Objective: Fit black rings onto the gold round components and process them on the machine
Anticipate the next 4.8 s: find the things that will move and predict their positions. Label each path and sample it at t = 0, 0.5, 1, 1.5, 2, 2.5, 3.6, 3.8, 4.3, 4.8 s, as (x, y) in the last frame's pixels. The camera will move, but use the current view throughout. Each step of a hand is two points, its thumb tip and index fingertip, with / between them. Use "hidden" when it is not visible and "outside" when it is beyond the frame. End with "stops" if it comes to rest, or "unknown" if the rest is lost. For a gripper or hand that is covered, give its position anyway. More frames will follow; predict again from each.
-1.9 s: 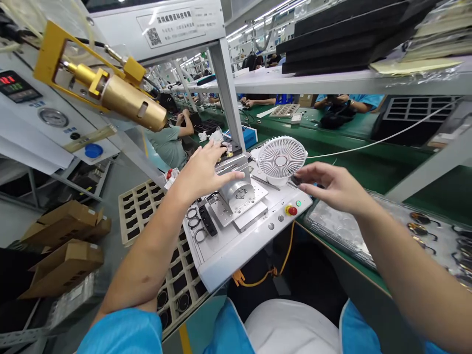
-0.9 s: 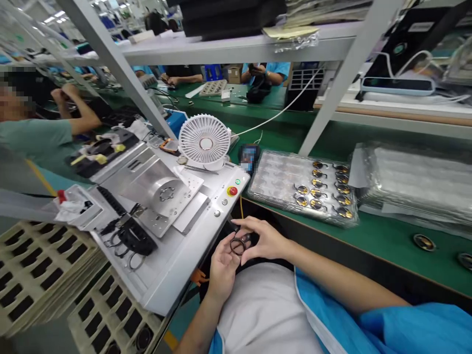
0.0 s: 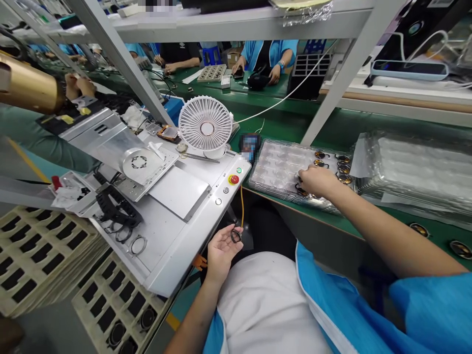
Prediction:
black ring: (236, 235) (245, 248) (219, 246) (216, 250) (236, 252) (231, 254) (218, 246) (218, 247) (221, 247) (199, 235)
gold and black round component: (302, 180) (241, 215) (221, 228) (192, 223) (216, 219) (220, 225) (211, 243) (212, 244) (214, 245) (189, 240)
left hand: (241, 244)/(233, 226) (253, 266)/(241, 221) (215, 256)/(222, 225) (228, 259)/(202, 227) (247, 269)/(228, 227) (241, 266)/(219, 233) (229, 260)/(209, 237) (229, 260)/(210, 238) (230, 258)/(214, 240) (207, 243)/(195, 227)
right hand: (307, 180)/(303, 181) (244, 219)/(234, 205) (226, 220)/(227, 224) (209, 197)/(217, 194) (222, 221)/(227, 221) (223, 224)/(232, 226) (217, 247)/(222, 233) (217, 249)/(223, 233) (209, 252)/(229, 244) (200, 190)/(214, 186)

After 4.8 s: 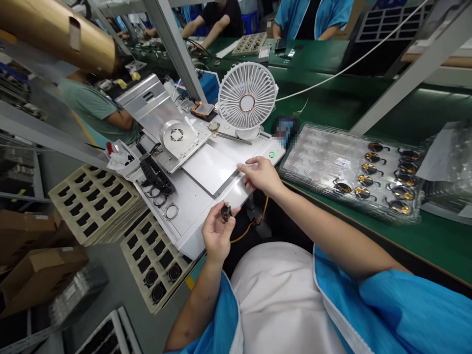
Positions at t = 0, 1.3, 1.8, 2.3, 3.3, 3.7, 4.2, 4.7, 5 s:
black ring: (226, 211) hidden hidden hidden hidden hidden hidden outside outside
gold and black round component: (226, 211) hidden hidden hidden hidden hidden hidden outside outside
black ring: hidden hidden hidden (150, 93) (253, 113) (280, 165) (277, 173) (268, 217) (261, 218)
black ring: (174, 272) (174, 272) (171, 281) (162, 263) (146, 92) hidden hidden hidden hidden
left hand: (233, 219)/(223, 203) (254, 242)/(255, 234) (181, 283)/(181, 275) (165, 274)/(169, 277) (176, 87)/(161, 115) (197, 110)/(168, 95) (236, 213)/(234, 202) (269, 224)/(262, 209) (263, 222)/(257, 210)
right hand: (229, 168)/(243, 167) (449, 205)/(457, 226) unknown

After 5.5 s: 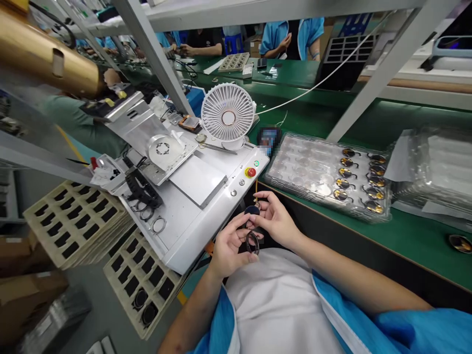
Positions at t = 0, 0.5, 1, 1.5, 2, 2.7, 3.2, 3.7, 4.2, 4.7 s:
black ring: (252, 242) (232, 244) (226, 235) (222, 240) (256, 246) (250, 236) (234, 230) stops
gold and black round component: (252, 209) (240, 221) (230, 214) (220, 215) (244, 206) (249, 209) (235, 231) stops
left hand: (258, 260)/(249, 216) (230, 259)/(236, 219) (225, 240)/(229, 217) (225, 251)/(218, 217) (262, 258)/(249, 218) (253, 248)/(238, 212) (241, 243)/(228, 221) (242, 247)/(226, 223) (242, 247)/(227, 222) (241, 245)/(226, 226)
right hand: (248, 215)/(253, 198) (246, 218)/(230, 216) (238, 199)/(240, 202) (225, 176)/(231, 170) (240, 207)/(238, 204) (242, 211)/(252, 212) (232, 235)/(241, 224) (234, 235)/(238, 221) (233, 235)/(240, 220) (223, 239)/(243, 231)

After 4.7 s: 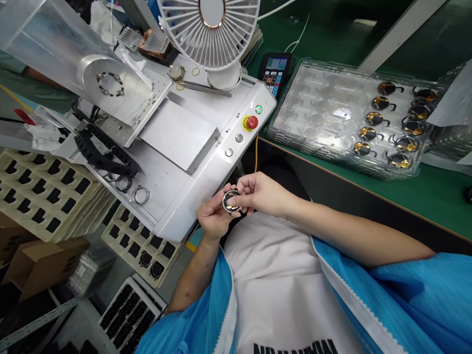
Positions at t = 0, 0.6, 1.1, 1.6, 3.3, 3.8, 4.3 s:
black ring: (232, 202) (205, 192) (218, 189) (220, 189) hidden hidden hidden
gold and black round component: (232, 202) (206, 194) (218, 189) (220, 189) hidden hidden hidden
black ring: (145, 259) (145, 259) (145, 259) (145, 259) (150, 261) (111, 240) outside
left hand: (239, 214)/(220, 194) (213, 202)/(199, 185) (231, 197)/(198, 172) (232, 195)/(204, 173) (151, 271)/(158, 268) (106, 257)/(109, 258) unknown
right hand: (217, 210)/(241, 199) (206, 162)/(219, 153) (205, 188)/(229, 182) (213, 196)/(233, 192) unknown

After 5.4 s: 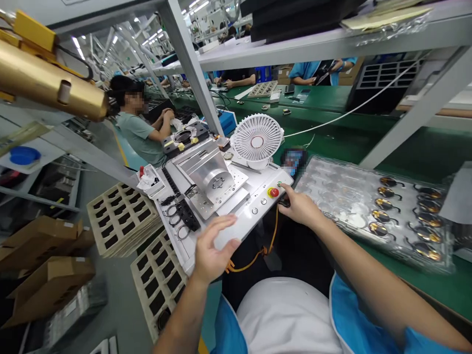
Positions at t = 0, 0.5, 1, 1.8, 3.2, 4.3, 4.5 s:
black ring: (284, 201) (270, 249) (264, 251) (276, 261) (274, 267) (255, 250) (253, 252)
gold and black round component: (388, 182) (388, 182) (391, 178) (276, 227) (266, 226) (256, 250) (255, 252)
left hand: (238, 238)/(236, 222) (272, 253)/(268, 236) (270, 256)/(263, 240) (282, 276)/(278, 236) (281, 279)/(268, 238) (259, 264)/(247, 238) (260, 269)/(247, 240)
right hand: (281, 205)/(280, 184) (270, 264)/(269, 230) (375, 160)/(376, 159) (279, 230)/(269, 227) (261, 227)/(262, 226) (253, 254)/(264, 248) (255, 255)/(264, 246)

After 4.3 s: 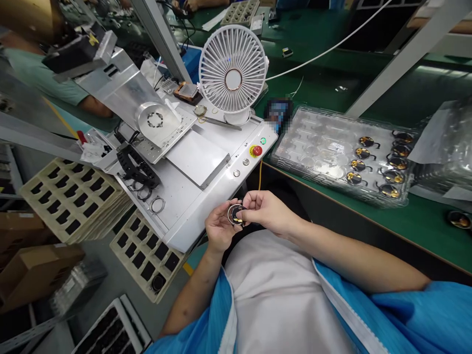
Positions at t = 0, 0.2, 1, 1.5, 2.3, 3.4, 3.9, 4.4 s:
black ring: (236, 214) (235, 216) (235, 218) (231, 215) (226, 205) hidden hidden hidden
gold and black round component: (237, 214) (236, 215) (237, 218) (228, 215) (217, 211) hidden hidden hidden
black ring: (158, 282) (158, 282) (158, 282) (158, 282) (158, 282) (158, 282) (144, 301) (117, 260)
left hand: (241, 227)/(228, 203) (242, 231)/(227, 206) (240, 232)/(225, 209) (237, 224)/(222, 207) (237, 212)/(214, 191) (217, 278)/(215, 277) (165, 290)/(163, 296) (126, 257)/(127, 248)
right hand: (233, 219)/(245, 211) (236, 219)/(245, 209) (227, 224)/(241, 209) (217, 220)/(236, 212) (220, 207)/(237, 206) unknown

